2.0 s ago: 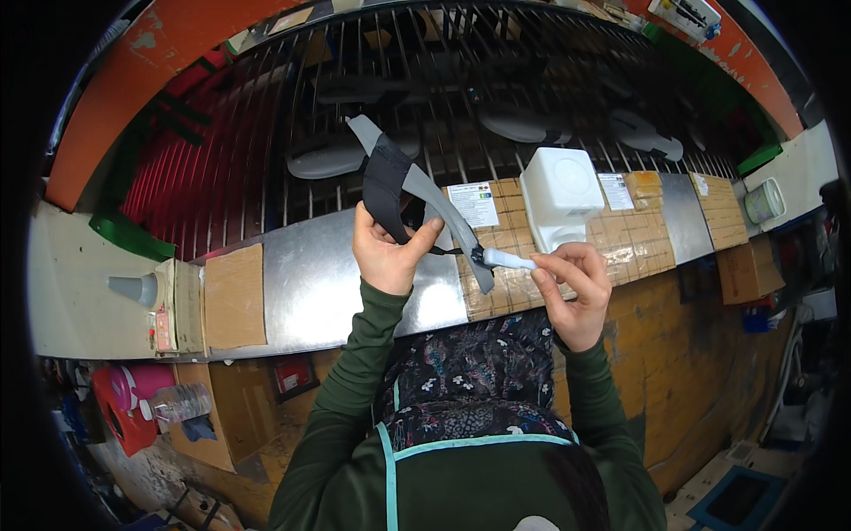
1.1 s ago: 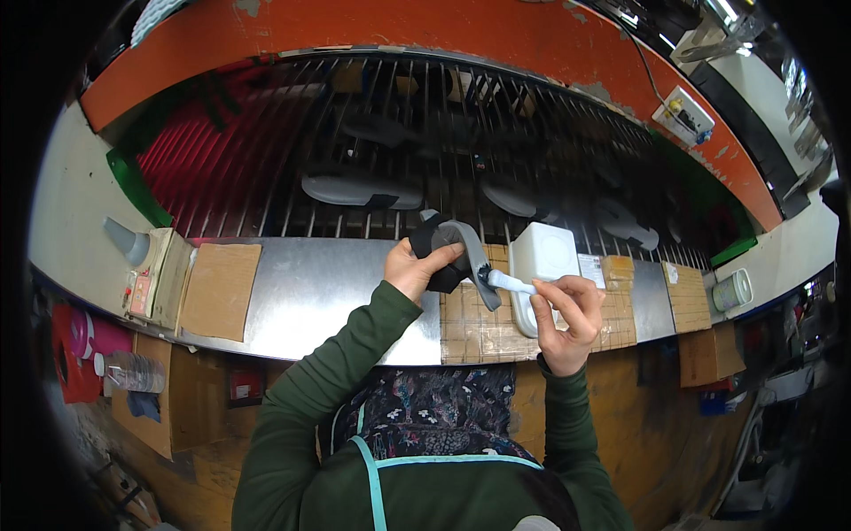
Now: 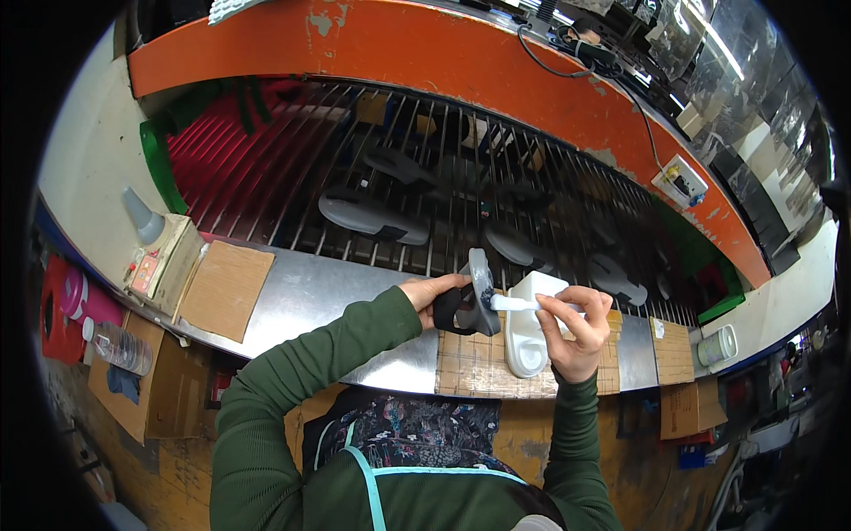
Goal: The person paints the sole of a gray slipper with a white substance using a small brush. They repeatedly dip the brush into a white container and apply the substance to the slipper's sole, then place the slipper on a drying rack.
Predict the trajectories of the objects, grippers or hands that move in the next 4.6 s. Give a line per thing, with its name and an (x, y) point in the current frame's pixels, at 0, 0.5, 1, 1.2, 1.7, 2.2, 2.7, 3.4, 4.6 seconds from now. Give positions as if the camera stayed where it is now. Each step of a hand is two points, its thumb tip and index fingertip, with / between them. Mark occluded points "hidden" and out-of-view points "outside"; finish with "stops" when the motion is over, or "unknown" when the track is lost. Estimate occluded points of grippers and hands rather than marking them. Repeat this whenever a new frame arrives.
small white brush: (524, 305) (521, 306) (493, 277) (480, 277) (485, 285) (487, 296) (495, 304) (464, 373) (455, 324)
gray slipper with black strap: (475, 295) (467, 289) (456, 314) (457, 313) (462, 311) (460, 316) (457, 316) (414, 298) (428, 304)
left hand: (460, 273)/(469, 288) (448, 274)/(465, 287) (439, 293)/(460, 304) (442, 293)/(459, 305) (441, 294)/(463, 310) (445, 299)/(467, 317) (442, 299)/(466, 319) (387, 304)/(415, 298) (397, 322)/(420, 280)
right hand: (538, 310)/(541, 296) (535, 308)/(538, 294) (507, 283)/(506, 270) (500, 281)/(499, 266) (505, 287)/(504, 269) (505, 298)/(503, 280) (513, 304)/(511, 289) (480, 380)/(485, 367) (465, 342)/(476, 327)

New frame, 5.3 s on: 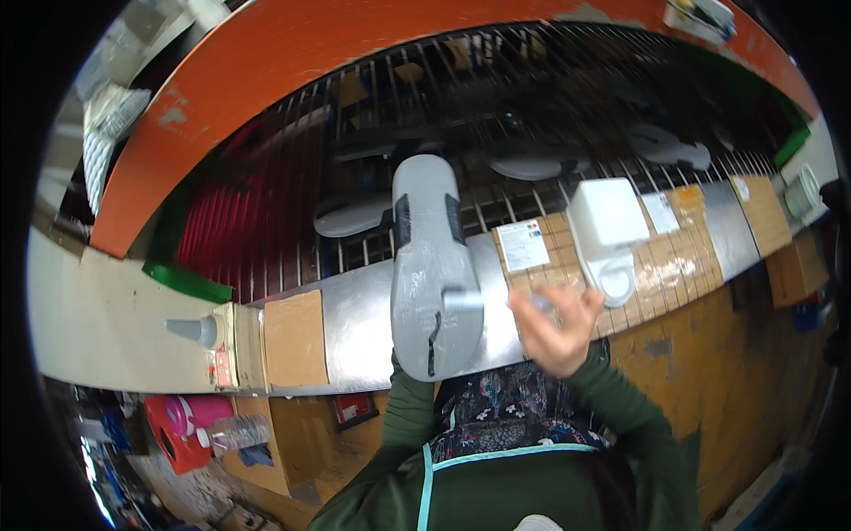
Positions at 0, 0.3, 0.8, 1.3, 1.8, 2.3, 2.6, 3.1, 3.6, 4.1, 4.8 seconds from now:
small white brush: (489, 300) (551, 295) (560, 295) (562, 292) (550, 287) (721, 304) (699, 295) (698, 295) (702, 291) (701, 290) (645, 297)
gray slipper with black strap: (432, 265) (283, 251) (245, 243) hidden hidden hidden hidden hidden hidden hidden hidden
left hand: (418, 312)/(423, 265) (275, 247)/(272, 233) (237, 245)/(231, 254) (248, 265)/(250, 274) (338, 166)/(334, 171) (437, 109)/(436, 119) (467, 90)/(465, 102) (485, 55)/(485, 70) (595, 76)/(586, 81) (427, 95)/(432, 93) (358, 200)/(368, 211)
right hand: (515, 304)/(513, 289) (543, 310)/(535, 307) (565, 295)/(555, 293) (566, 293)/(554, 292) (558, 288)/(546, 287) (724, 305)/(720, 295) (703, 296)/(703, 283) (699, 298)/(699, 285) (702, 293)/(698, 283) (705, 292)/(703, 278) (653, 307)/(653, 306)

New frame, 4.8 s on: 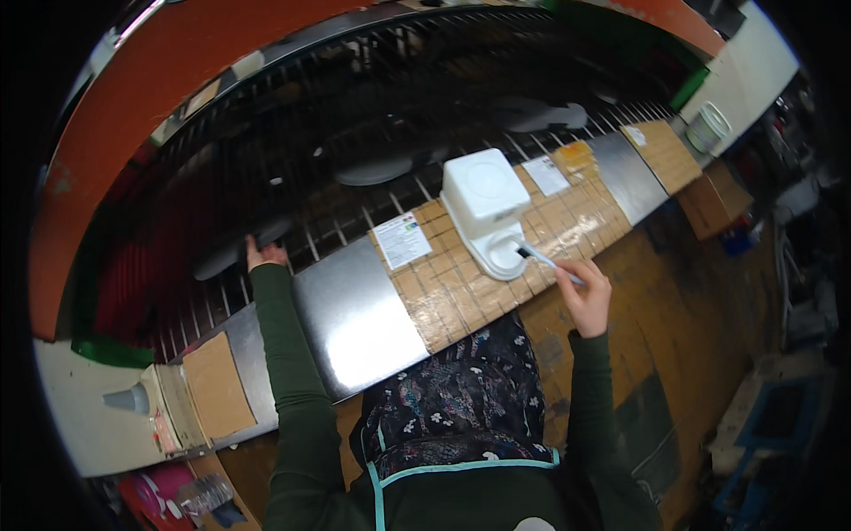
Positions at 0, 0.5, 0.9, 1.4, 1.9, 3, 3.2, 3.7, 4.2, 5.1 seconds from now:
small white brush: (548, 262) (542, 252) (536, 254) (534, 259) (542, 269) (422, 229) (427, 212) (452, 219) (463, 232) (462, 244)
gray slipper with black strap: (242, 250) (364, 310) (396, 319) (356, 322) (375, 308) (394, 293) (392, 297) (398, 302) stops
left hand: (248, 232)/(260, 242) (367, 370)/(350, 366) (415, 376)/(395, 339) (302, 369)/(331, 325) (327, 357)/(361, 313) (380, 367)/(404, 300) (388, 381)/(403, 320) (386, 379)/(412, 323) (389, 367)/(417, 315) (369, 344)/(402, 285)
right hand: (559, 270)/(559, 268) (554, 258)/(553, 252) (546, 262)/(546, 257) (545, 263)/(547, 260) (547, 271)/(542, 270) (448, 242)/(441, 223) (456, 225)/(448, 205) (477, 224)/(470, 207) (482, 237)/(477, 218) (479, 245)/(474, 227)

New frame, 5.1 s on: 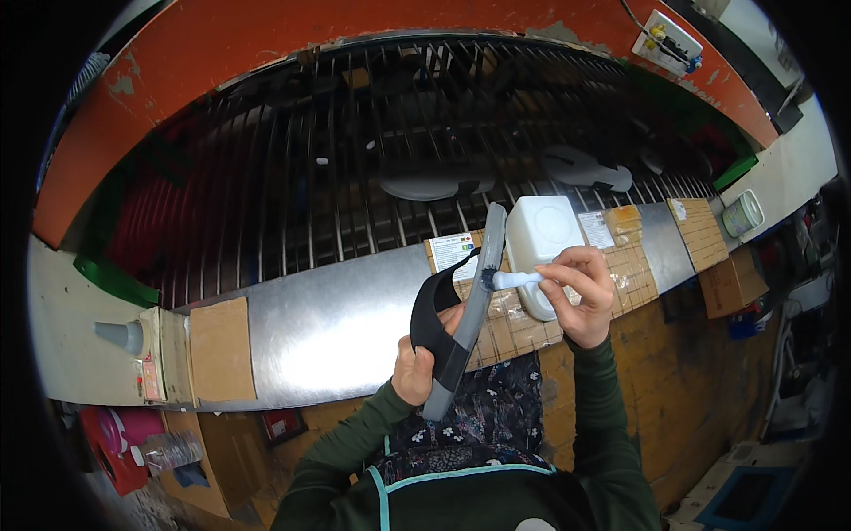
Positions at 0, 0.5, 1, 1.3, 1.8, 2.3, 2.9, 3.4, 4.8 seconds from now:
small white brush: (525, 279) (519, 285) (512, 288) (508, 290) (502, 296) (482, 293) (472, 314) (468, 322) (472, 326)
gray slipper with black strap: (459, 315) (459, 311) (457, 303) (455, 298) (453, 294) (440, 304) (416, 292) (418, 298) (420, 287)
left hand: (423, 352)/(455, 301) (419, 337)/(448, 292) (411, 316)/(445, 288) (413, 311)/(445, 285) (409, 303)/(443, 268) (372, 302)/(436, 278) (354, 305)/(407, 265) (380, 314)/(404, 266) (384, 294)/(411, 248)
right hand: (539, 283)/(541, 266) (538, 286)/(537, 272) (530, 290)/(530, 275) (528, 290)/(527, 277) (522, 298)/(521, 284) (506, 296)/(503, 283) (487, 322)/(485, 307) (480, 334)/(481, 318) (490, 332)/(487, 314)

